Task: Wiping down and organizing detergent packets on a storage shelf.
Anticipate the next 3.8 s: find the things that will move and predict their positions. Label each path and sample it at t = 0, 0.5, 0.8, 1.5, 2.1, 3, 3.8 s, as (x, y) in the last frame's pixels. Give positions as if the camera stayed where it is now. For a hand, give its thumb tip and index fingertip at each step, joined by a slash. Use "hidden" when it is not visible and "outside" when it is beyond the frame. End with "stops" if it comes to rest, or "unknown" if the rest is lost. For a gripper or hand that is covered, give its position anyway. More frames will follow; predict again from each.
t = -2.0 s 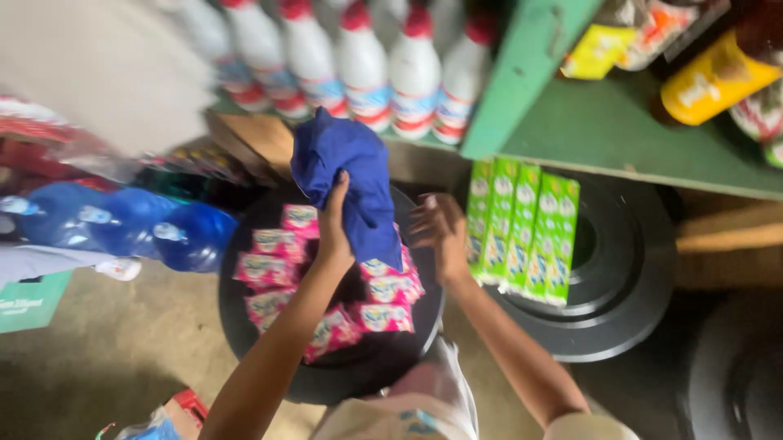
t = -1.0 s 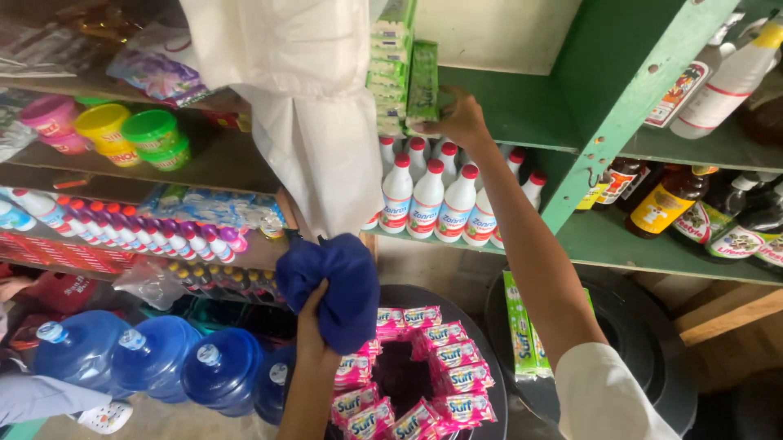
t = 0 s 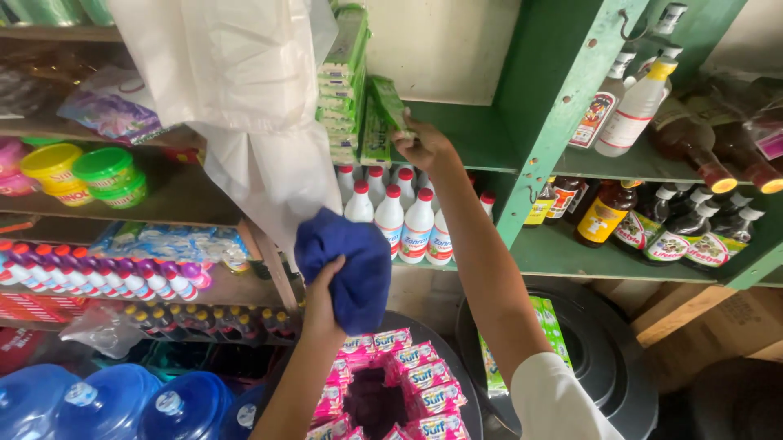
blue cloth: (346, 266) (389, 201) (389, 201) (356, 228) (430, 245) (392, 230) (509, 404)
long green Surf detergent pack: (389, 108) (440, 165) (429, 162) (408, 180) (419, 183) (448, 298) (558, 349)
left hand: (343, 252)/(336, 253) (389, 183)/(374, 191) (389, 187)/(387, 194) (357, 212)/(344, 219) (453, 273)/(435, 238) (401, 227)/(399, 227) (548, 416)/(529, 407)
right hand: (408, 107)/(401, 125) (468, 161)/(426, 187) (454, 162)/(421, 191) (416, 155)/(389, 162) (442, 190)/(405, 204) (451, 288)/(419, 296) (556, 361)/(544, 370)

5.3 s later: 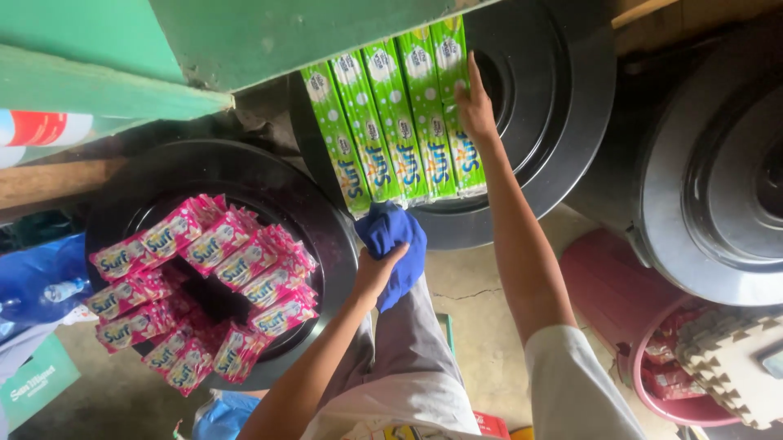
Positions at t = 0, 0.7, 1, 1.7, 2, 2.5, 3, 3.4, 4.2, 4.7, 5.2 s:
blue cloth: (394, 248) (314, 271) (113, 301) outside outside outside hidden outside hidden outside outside
long green Surf detergent pack: (458, 104) (468, 119) stops
left hand: (404, 245)/(396, 244) (325, 263)/(308, 246) (89, 301)/(99, 262) outside outside outside unknown
right hand: (458, 84)/(471, 54) (432, 128)/(451, 100) (173, 193)/(147, 185) unknown

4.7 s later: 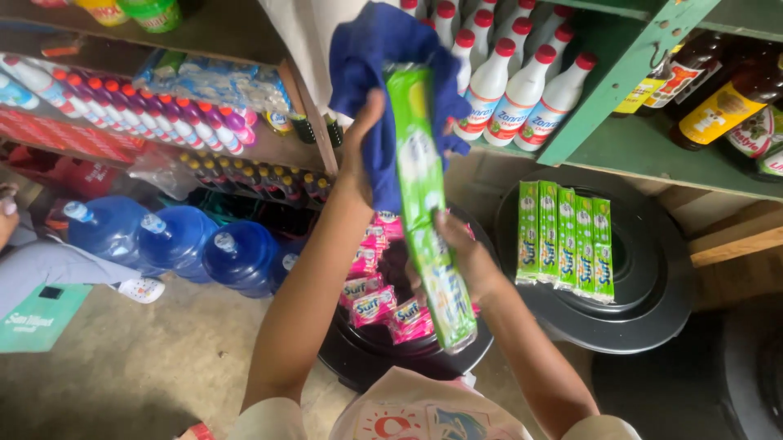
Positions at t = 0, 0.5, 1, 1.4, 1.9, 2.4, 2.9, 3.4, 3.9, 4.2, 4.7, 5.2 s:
blue cloth: (385, 86) (428, 172) (484, 262) (500, 309) (581, 318) (596, 303) (487, 314) (498, 312) (532, 280) (534, 255) (396, 177) (335, 194)
long green Surf detergent pack: (428, 205) (463, 182) (510, 195) (552, 277) (616, 277) (624, 252) (599, 261) (589, 254) (603, 247) (637, 244) stops
left hand: (374, 86)/(406, 96) (448, 196)/(444, 176) (483, 273)/(475, 238) (510, 331)/(507, 308) (568, 338)/(577, 323) (625, 308)/(605, 299) (504, 301)/(484, 311) (515, 302)/(496, 312) (536, 262)/(534, 276) (535, 229)/(531, 248) (370, 159)/(399, 157) (326, 187)/(316, 187)
right hand: (447, 214)/(415, 231) (472, 202)/(443, 208) (500, 231)/(485, 225) (552, 268)/(548, 271) (613, 278)/(598, 281) (631, 246)/(622, 247) (592, 249)/(586, 253) (579, 257)/(591, 251) (590, 255)/(604, 243) (585, 234)/(585, 222) outside outside

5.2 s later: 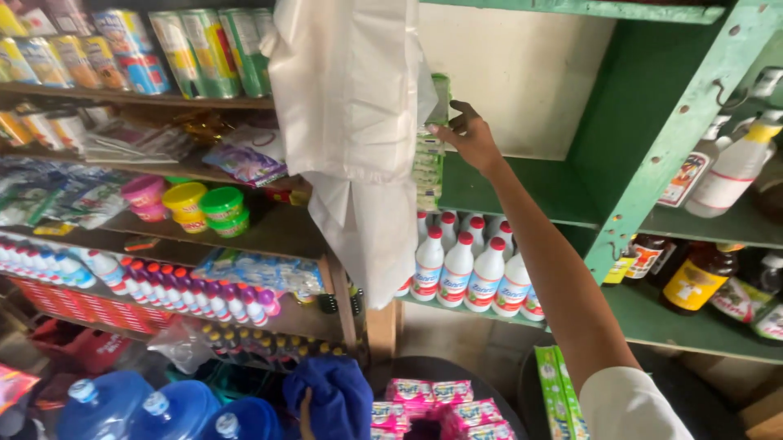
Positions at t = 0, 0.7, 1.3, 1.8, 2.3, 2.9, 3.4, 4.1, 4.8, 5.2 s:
blue cloth: (333, 396) (356, 389) (428, 327) (470, 238) (436, 223) (488, 267) (539, 360) outside outside outside
long green Surf detergent pack: (437, 100) (443, 125) (487, 221) (465, 265) (489, 294) (527, 321) (548, 305) (592, 439) outside (675, 436)
left hand: (324, 390)/(316, 390) (333, 370)/(357, 356) (426, 348)/(412, 321) (491, 271)/(478, 225) (436, 206)/(441, 217) (508, 263)/(492, 255) (547, 381)/(529, 368) outside outside outside
right hand: (432, 131)/(452, 106) (464, 137)/(441, 147) (529, 270)/(492, 265) (546, 340)/(492, 316) (545, 369)/(502, 352) (562, 375)/(522, 391) (557, 345)/(536, 337) (608, 422)/(588, 437) outside/(627, 423) (694, 428)/(654, 426)

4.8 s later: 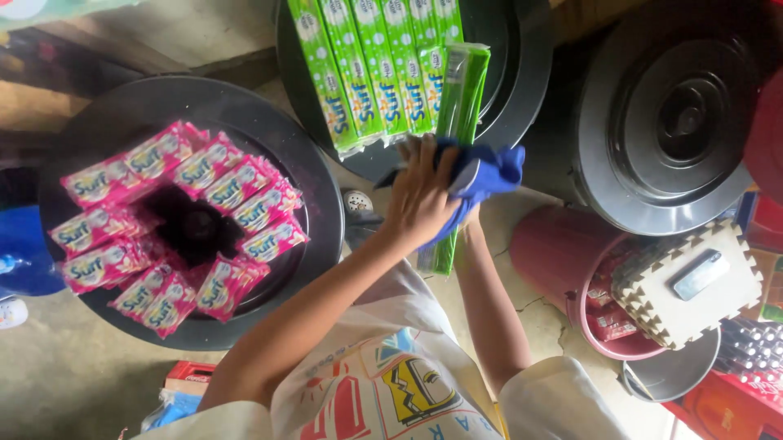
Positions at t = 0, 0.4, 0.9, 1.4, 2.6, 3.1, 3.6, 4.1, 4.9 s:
blue cloth: (475, 181) (461, 179) (373, 206) (364, 216) (169, 164) outside outside outside hidden
long green Surf detergent pack: (453, 147) (486, 113) (474, 42) (467, 36) (461, 41) stops
left hand: (459, 191)/(455, 149) (444, 202)/(446, 169) (374, 216)/(357, 199) (367, 225)/(348, 210) (157, 165)/(159, 152) outside outside outside unknown
right hand: (480, 133)/(433, 119) (509, 96)/(471, 97) (453, 45)/(485, 27) (466, 37)/(479, 20) (264, 42)/(244, 46) unknown

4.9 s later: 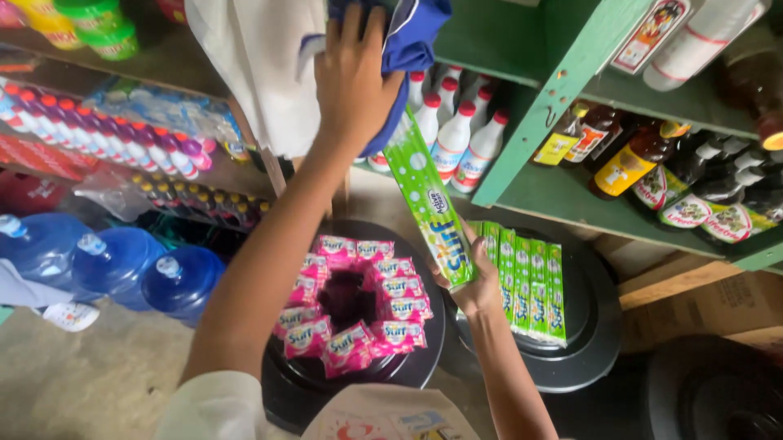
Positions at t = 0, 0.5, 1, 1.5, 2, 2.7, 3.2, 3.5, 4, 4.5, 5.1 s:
blue cloth: (398, 49) (366, 112) (400, 249) (442, 345) (400, 378) (430, 345) (414, 344) (440, 343) (431, 333) (427, 297) (324, 218)
long green Surf detergent pack: (426, 196) (411, 214) (422, 199) (448, 273) (480, 308) (564, 306) (554, 272) (550, 279) (540, 273) (570, 271) (570, 271)
left hand: (392, 66)/(379, 20) (362, 119)/(371, 109) (407, 264)/(401, 260) (414, 370)/(422, 334) (408, 407)/(403, 377) (429, 331)/(431, 330) (414, 333)/(407, 338) (443, 326)/(425, 332) (439, 316)/(417, 322) (429, 286)/(418, 290) (331, 220)/(312, 212)
right hand: (481, 242)/(446, 213) (436, 286)/(422, 257) (422, 279)/(409, 273) (469, 293)/(427, 260) (451, 326)/(438, 319) (535, 311)/(544, 314) (549, 286)/(548, 288) (545, 292)/(545, 291) (533, 287)/(539, 277) (505, 272)/(512, 262) (391, 41)/(407, 11)

